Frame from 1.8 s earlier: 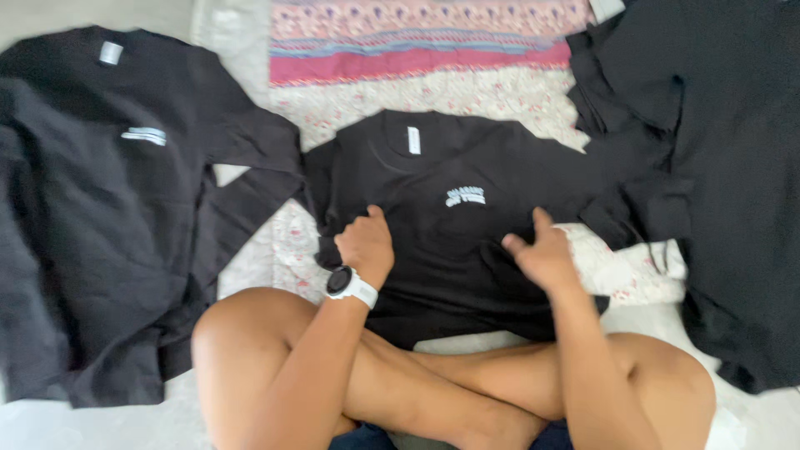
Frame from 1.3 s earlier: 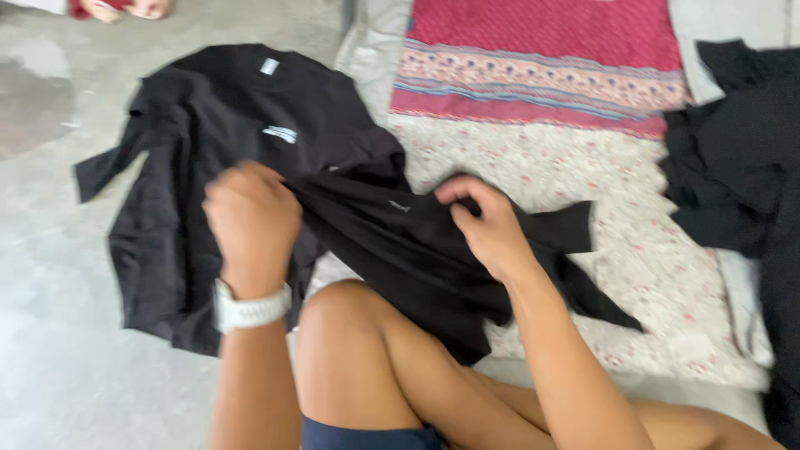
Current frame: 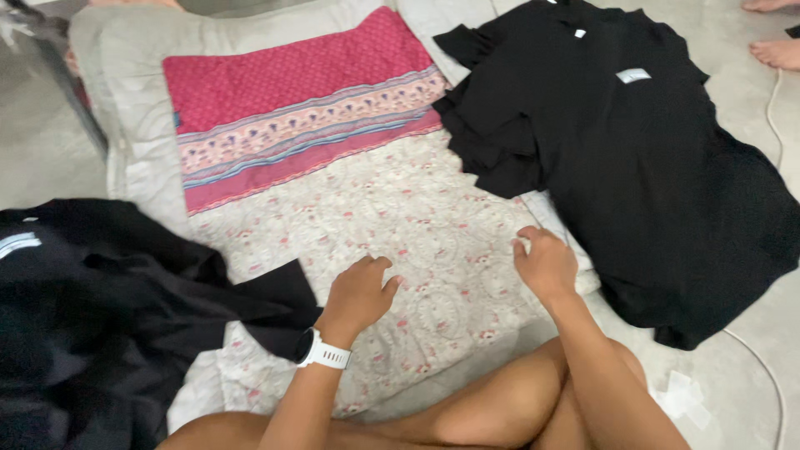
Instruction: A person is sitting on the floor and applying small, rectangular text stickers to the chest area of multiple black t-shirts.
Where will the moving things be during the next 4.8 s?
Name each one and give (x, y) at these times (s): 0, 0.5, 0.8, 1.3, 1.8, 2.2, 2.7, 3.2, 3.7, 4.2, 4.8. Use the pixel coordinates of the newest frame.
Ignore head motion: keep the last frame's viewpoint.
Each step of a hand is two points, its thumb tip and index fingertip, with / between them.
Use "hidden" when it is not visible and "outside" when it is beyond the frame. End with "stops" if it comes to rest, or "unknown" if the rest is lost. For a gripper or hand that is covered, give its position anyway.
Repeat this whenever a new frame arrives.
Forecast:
black t-shirt with white logo: (638, 162) (638, 162) (627, 148) (612, 145) (429, 281) (390, 291) (377, 301) (367, 294) stops
translucent rectangular sticker film: (632, 75) (632, 75) (632, 75) (632, 75) (632, 75) (632, 75) (632, 75) (632, 75) (412, 270) stops
left hand: (397, 279)/(389, 269) (544, 149)/(529, 139) (543, 127)/(539, 115) (488, 135)/(496, 126) (291, 300)/(300, 287) (282, 298)/(251, 306) (257, 299)/(240, 298) (384, 307)/(359, 266) (399, 310)/(374, 260) stops
right hand: (516, 247)/(516, 243) (561, 212)/(582, 197) (575, 212)/(573, 206) (567, 211)/(562, 220) (367, 395)/(360, 391) (392, 344)/(397, 326) (444, 328)/(438, 320) (404, 287)/(399, 270) (393, 288)/(397, 272) (395, 284)/(400, 284) (403, 275)/(407, 276)

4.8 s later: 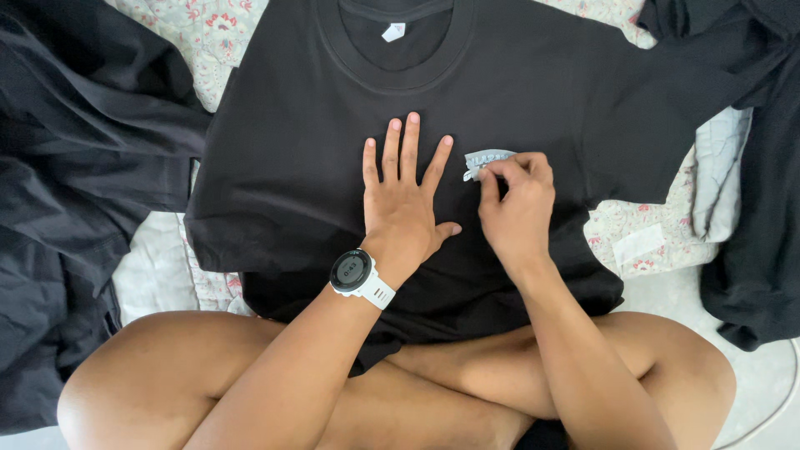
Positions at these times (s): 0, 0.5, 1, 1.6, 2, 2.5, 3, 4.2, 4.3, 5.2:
black t-shirt with white logo: (412, 181) (414, 183) (415, 181) (414, 182) (412, 181) (407, 184) (410, 175) outside outside outside
translucent rectangular sticker film: (488, 162) (499, 162) (507, 159) (527, 155) (566, 167) (614, 240) (651, 297) stops
left hand: (456, 227)/(446, 137) (456, 225)/(447, 136) (456, 225)/(448, 136) (456, 225)/(448, 136) (456, 226)/(468, 140) (459, 232)/(478, 171) (340, 174)/(253, 133) unknown
right hand: (483, 171)/(487, 173) (504, 165)/(506, 167) (523, 163)/(526, 166) (553, 160)/(551, 161) (608, 166)/(603, 170) (743, 280)/(757, 282) (558, 158)/(637, 130) unknown

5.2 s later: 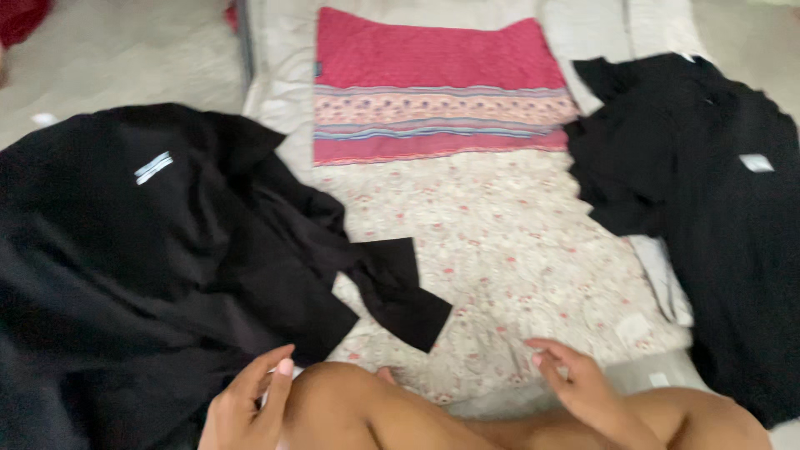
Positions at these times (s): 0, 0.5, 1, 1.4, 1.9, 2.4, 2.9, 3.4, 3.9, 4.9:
black t-shirt with white logo: (725, 225) (725, 225) (734, 248) (766, 249) (722, 263) (452, 289) (451, 293) (450, 282) (447, 271) (451, 274)
translucent rectangular sticker film: (756, 162) (756, 162) (756, 162) (756, 162) (756, 162) (756, 162) (756, 162) (756, 162) (473, 268) (475, 268)
left hand: (292, 366)/(298, 347) (674, 303)/(660, 301) (697, 236)/(662, 228) (731, 221)/(683, 214) (597, 203)/(588, 200) (428, 323)/(406, 295) (456, 385)/(450, 368) (457, 295)/(443, 260) (478, 290)/(480, 243) (474, 296)/(474, 243)
right hand: (540, 361)/(530, 348) (714, 295)/(733, 290) (718, 293)/(721, 292) (771, 287)/(771, 289) (672, 290)/(662, 290) (516, 391)/(512, 352) (517, 357)/(509, 355) (497, 278)/(505, 265) (485, 273)/(491, 255) (491, 269)/(486, 270)

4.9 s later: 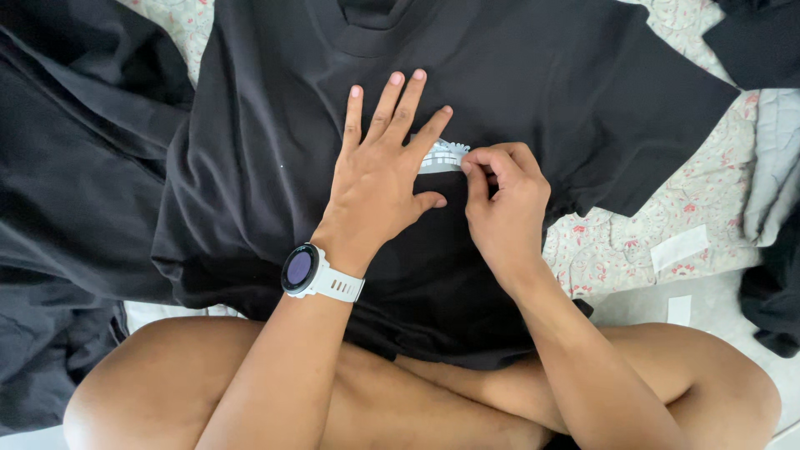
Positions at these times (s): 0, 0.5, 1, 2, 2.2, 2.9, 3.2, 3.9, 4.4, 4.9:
black t-shirt with white logo: (394, 175) (394, 175) (402, 177) (411, 233) (425, 210) (453, 186) (371, 401) hidden outside outside
translucent rectangular sticker film: (444, 160) (437, 170) (444, 208) hidden hidden hidden hidden hidden hidden hidden
left hand: (439, 202)/(448, 109) (417, 203)/(428, 97) (410, 209)/(429, 95) (400, 349)/(365, 307) (350, 301)/(293, 257) (368, 248)/(364, 222) outside unknown
right hand: (474, 162)/(463, 165) (477, 185)/(462, 186) (493, 223)/(475, 225) (710, 435)/(713, 419) (751, 432)/outside (498, 256)/(537, 229) outside/(452, 375) unknown

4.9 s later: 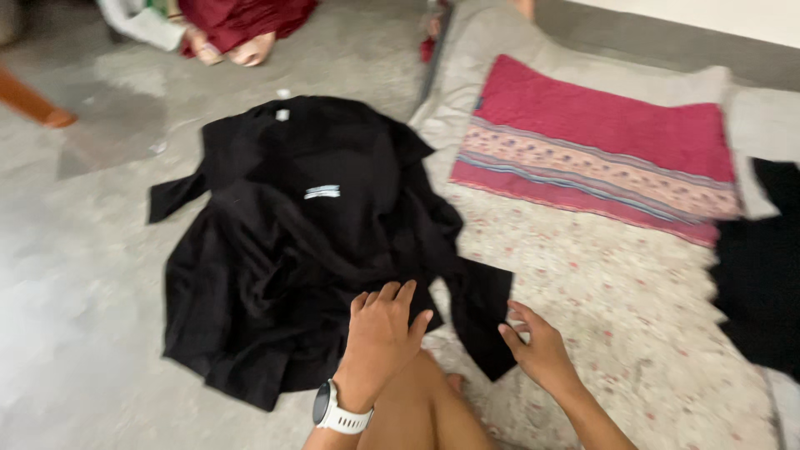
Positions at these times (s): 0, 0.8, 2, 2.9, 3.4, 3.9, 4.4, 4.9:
black t-shirt with white logo: (762, 281) outside (629, 394) (547, 367) (538, 357) (548, 358) stops
translucent rectangular sticker film: outside outside outside outside outside (550, 337) stops
left hand: (429, 316)/(413, 286) (797, 393)/outside (502, 323)/(498, 312) (539, 351)/(530, 320) (556, 360)/(549, 338) (559, 360)/(552, 350) (558, 347)/(550, 350) (556, 349)/(547, 349)
right hand: (500, 327)/(507, 303) outside (676, 422)/(702, 423) (595, 394)/(619, 370) (562, 363)/(561, 351) stops

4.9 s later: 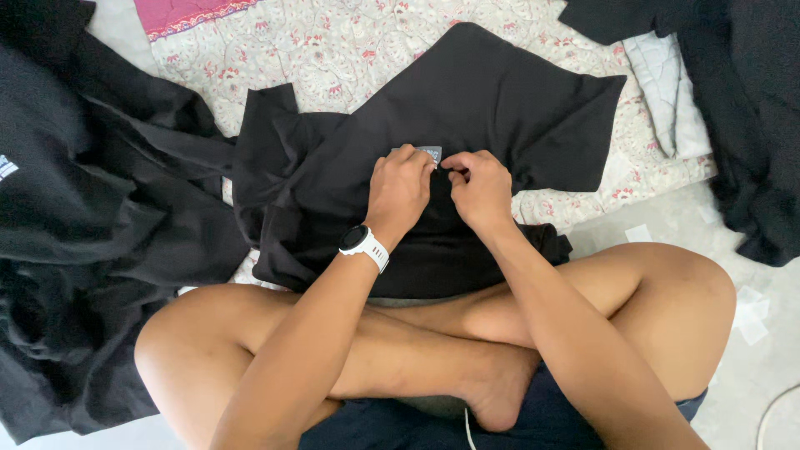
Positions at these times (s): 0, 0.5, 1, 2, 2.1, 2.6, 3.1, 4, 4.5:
black t-shirt with white logo: (419, 181) (418, 182) (420, 179) (424, 186) (425, 186) (420, 189) (417, 192) (228, 286) outside
translucent rectangular sticker film: (421, 155) (424, 155) (407, 156) (387, 162) (383, 161) (364, 163) (615, 157) hidden hidden
left hand: (435, 163)/(428, 168) (420, 160)/(419, 165) (393, 161)/(394, 164) (368, 168)/(369, 170) (364, 167)/(365, 169) (352, 168)/(350, 169) (388, 176)/(373, 150) (89, 312)/(85, 264) outside
right hand: (454, 174)/(445, 165) (456, 173)/(445, 166) (456, 173)/(445, 165) (461, 183)/(452, 173) (461, 182)/(452, 174) (454, 182)/(452, 164) (597, 168)/(611, 158) (263, 212)/(248, 179) outside

